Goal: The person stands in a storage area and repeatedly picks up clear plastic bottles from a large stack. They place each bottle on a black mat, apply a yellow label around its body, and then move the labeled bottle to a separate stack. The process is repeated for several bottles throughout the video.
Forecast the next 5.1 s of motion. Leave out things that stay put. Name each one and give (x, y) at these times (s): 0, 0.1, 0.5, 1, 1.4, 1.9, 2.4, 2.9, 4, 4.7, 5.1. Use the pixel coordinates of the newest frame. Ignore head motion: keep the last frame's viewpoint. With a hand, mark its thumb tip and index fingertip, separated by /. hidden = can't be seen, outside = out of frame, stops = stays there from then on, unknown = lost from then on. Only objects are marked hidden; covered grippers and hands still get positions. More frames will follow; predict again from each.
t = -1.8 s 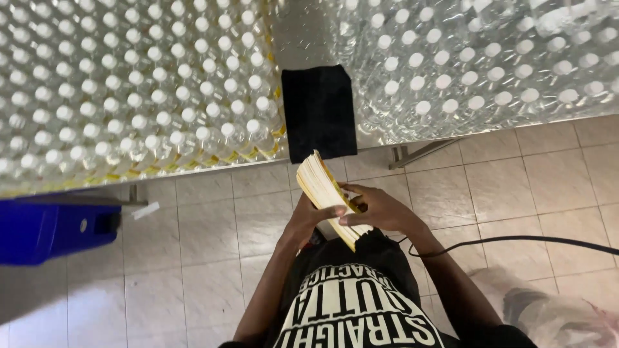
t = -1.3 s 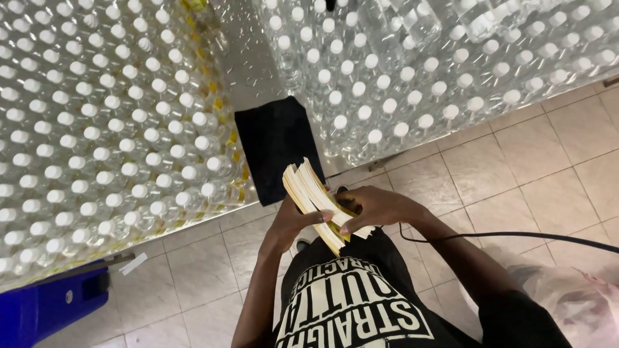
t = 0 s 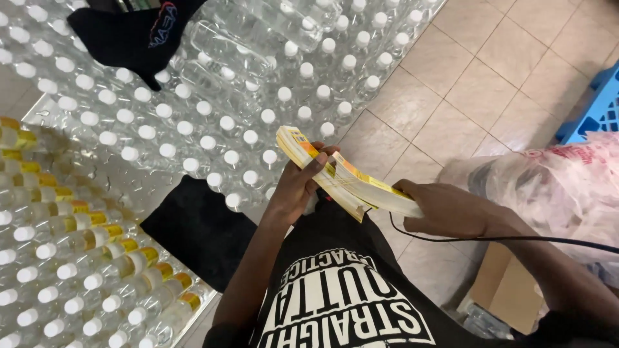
stack of yellow labels: (319, 174) (328, 165) (348, 111) (367, 50) (363, 48) (368, 32) stops
stack of yellow labels: (372, 189) (387, 183) (474, 126) (441, 21) (427, 27) (422, 25) (391, 87) (399, 85) (358, 108) (259, 247) (247, 258)
left hand: (324, 156)/(324, 142) (335, 144)/(333, 133) (347, 90)/(342, 80) (386, 36)/(381, 30) (383, 37)/(362, 25) (382, 0)/(347, 4) (376, 4)/(362, 3) (368, 21)/(335, 3) (405, 92)/(362, 77) (267, 255)/(241, 247) (259, 267)/(224, 244)
right hand: (403, 224)/(400, 200) (425, 215)/(408, 187) (505, 149)/(499, 131) (465, 48)/(460, 47) (449, 55)/(439, 49) (426, 64)/(422, 60) (370, 112)/(366, 101) (379, 112)/(374, 103) (389, 137)/(378, 111) (307, 194)/(268, 215) (278, 209)/(254, 234)

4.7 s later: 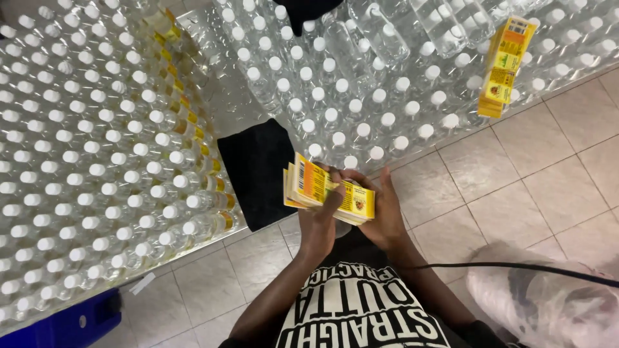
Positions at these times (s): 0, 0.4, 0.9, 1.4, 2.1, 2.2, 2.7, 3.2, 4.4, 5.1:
stack of yellow labels: (329, 190) (317, 193) (329, 161) (384, 125) (422, 103) (422, 102) (424, 89) (422, 96) stops
clear plastic bottle with white cap: hidden hidden hidden hidden hidden hidden hidden hidden (255, 180) (238, 175)
left hand: (348, 191)/(328, 175) (337, 196)/(314, 166) (349, 154)/(338, 139) (403, 111)/(395, 100) (346, 124)/(346, 115) (333, 129)/(333, 122) (336, 226)/(333, 231) (244, 308)/(243, 309) (167, 315)/(163, 317) (253, 217)/(253, 214)
right hand: (390, 169)/(346, 171) (360, 169)/(330, 179) (328, 200)/(338, 150) (392, 152)/(395, 123) (429, 115)/(435, 87) (430, 115)/(435, 89) (426, 100)/(433, 63) (261, 87)/(257, 71) (236, 158)/(248, 157) (231, 161)/(240, 152)

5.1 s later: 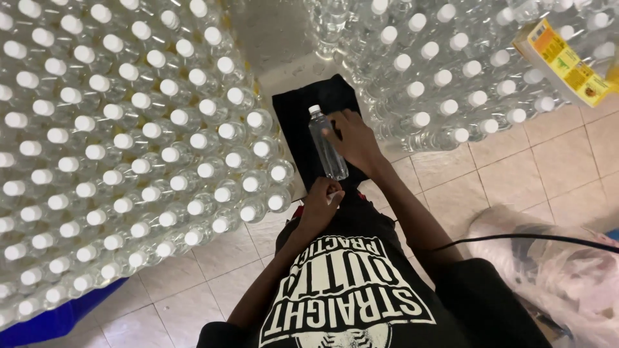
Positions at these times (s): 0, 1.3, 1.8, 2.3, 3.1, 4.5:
yellow bottle label: hidden hidden (572, 65) (523, 92) (400, 164) (379, 165)
left hand: (343, 191)/(339, 187) (345, 153)/(308, 143) (345, 156)/(309, 146) (374, 158)/(344, 131) (384, 160)/(375, 147) (358, 191)/(356, 157)
right hand: (324, 129)/(330, 118) (565, 77)/(566, 69) (579, 74)/(577, 77) (538, 107)/(548, 97) (382, 165)/(390, 145) (392, 164)/(394, 162)

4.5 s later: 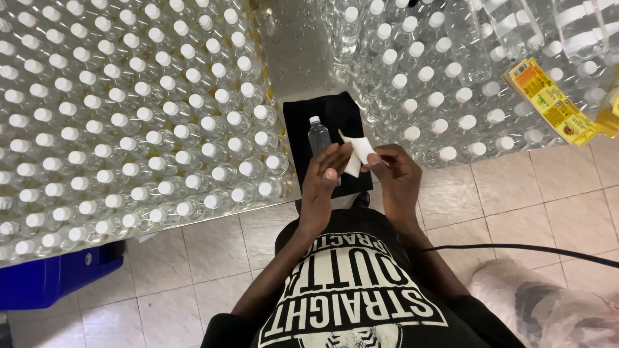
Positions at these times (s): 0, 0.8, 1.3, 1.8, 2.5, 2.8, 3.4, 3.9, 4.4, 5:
yellow bottle label: (357, 153) (330, 146) (340, 144) (298, 166) (336, 164) (334, 165) (331, 167) (331, 168) (330, 165) (364, 161)
white backing paper strip: (352, 162) (196, 145) (135, 159) (128, 157) stops
left hand: (333, 170)/(338, 144) (118, 152)/(130, 131) (79, 163)/(72, 153) (284, 160)/(289, 153) (326, 164)/(322, 165) (324, 169)/(316, 165) (321, 171)/(313, 170) (323, 171)/(315, 171) (327, 165)/(318, 168) (338, 127)/(314, 111)
right hand: (370, 155)/(373, 154) (376, 145)/(373, 138) (348, 159)/(348, 149) (334, 194)/(319, 193) (353, 164)/(355, 167) (344, 164)/(346, 167) (343, 166)/(345, 165) (342, 167)/(345, 165) (333, 162)/(342, 160) (362, 176)/(379, 135)

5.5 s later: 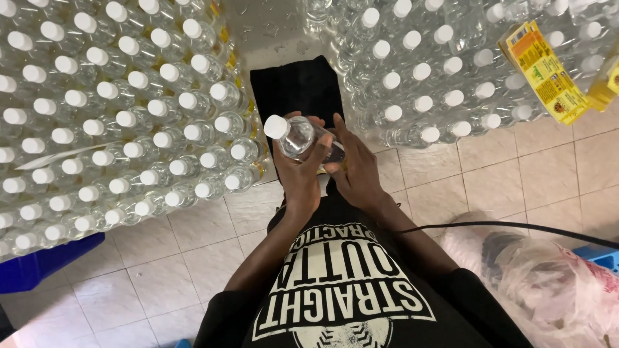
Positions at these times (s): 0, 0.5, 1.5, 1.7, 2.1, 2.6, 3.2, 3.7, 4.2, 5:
clear plastic bottle with white cap: (305, 141) (324, 145) (329, 165) (326, 155) outside hidden hidden outside stops
yellow bottle label: (327, 168) (322, 170) (310, 174) (312, 171) (278, 17) hidden hidden outside stops
clear plastic bottle with white cap: hidden hidden hidden hidden hidden hidden hidden (324, 36) (303, 134) (298, 133)
left hand: (332, 137)/(300, 114) (356, 164)/(329, 107) (308, 187)/(293, 157) (314, 196)/(295, 153) (305, 216)/(310, 188) (252, 197)/(273, 177) (255, 207)/(279, 188) (272, 221)/(294, 205) (282, 234)/(299, 211) (322, 174)/(302, 149)
right hand: (324, 167)/(338, 117) (316, 176)/(335, 129) (298, 205)/(296, 154) (304, 196)/(289, 148) (246, 14)/outside unknown

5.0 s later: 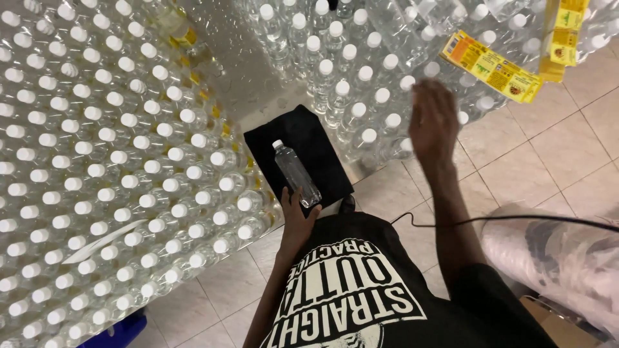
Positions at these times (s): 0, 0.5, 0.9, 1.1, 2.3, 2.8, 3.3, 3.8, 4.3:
yellow bottle label: hidden (496, 64) (427, 115) (397, 153) (320, 174) (337, 198) (330, 195) (312, 189) (330, 170)
white backing paper strip: hidden hidden hidden hidden hidden hidden hidden (268, 202) (112, 241)
left hand: (323, 204)/(301, 187) (351, 200)/(332, 180) (365, 179)/(358, 159) (366, 160)/(349, 136) (287, 173)/(289, 169) (334, 190)/(327, 171) (337, 209)/(329, 174) (244, 191)/(260, 175) (68, 276)/(62, 260)
right hand: (413, 97)/(410, 86) (487, 82)/(485, 79) (460, 118)/(459, 109) (418, 153)/(416, 142) (352, 198)/(351, 185) (350, 194)/(351, 184) (332, 198)/(334, 189) (334, 192)/(330, 186) (353, 175)/(349, 168)

